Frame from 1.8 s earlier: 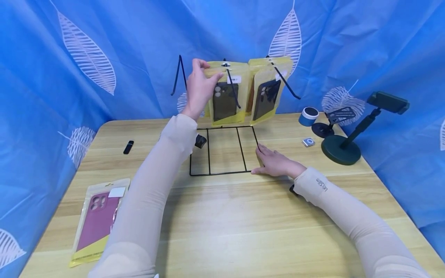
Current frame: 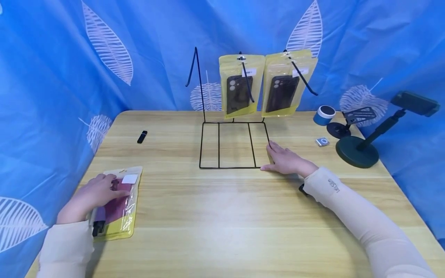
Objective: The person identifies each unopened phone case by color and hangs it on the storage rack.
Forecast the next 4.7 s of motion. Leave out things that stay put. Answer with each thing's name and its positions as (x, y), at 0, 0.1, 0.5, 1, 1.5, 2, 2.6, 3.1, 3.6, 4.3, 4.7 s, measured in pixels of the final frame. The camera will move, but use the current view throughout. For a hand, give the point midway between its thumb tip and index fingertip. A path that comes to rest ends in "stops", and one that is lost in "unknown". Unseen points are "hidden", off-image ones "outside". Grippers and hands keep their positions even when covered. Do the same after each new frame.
pink phone case in yellow pouch: (116, 202) (116, 203) (115, 205) (123, 205) (131, 218) (183, 188) (208, 167) (246, 139) (243, 133) (241, 107) (242, 98)
left hand: (119, 187) (118, 186) (111, 188) (117, 178) (129, 185) (156, 166) (204, 135) (233, 105) (231, 99) (228, 77) (228, 73)

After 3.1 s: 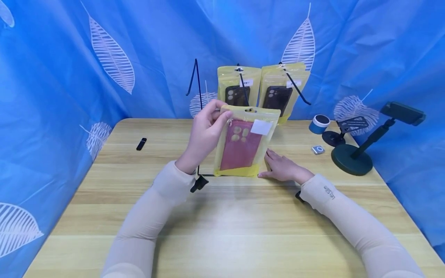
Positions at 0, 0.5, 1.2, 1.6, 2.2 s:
pink phone case in yellow pouch: (243, 142) (241, 137) (238, 114) (239, 106) (238, 103)
left hand: (231, 112) (230, 106) (227, 86) (226, 83) (223, 86)

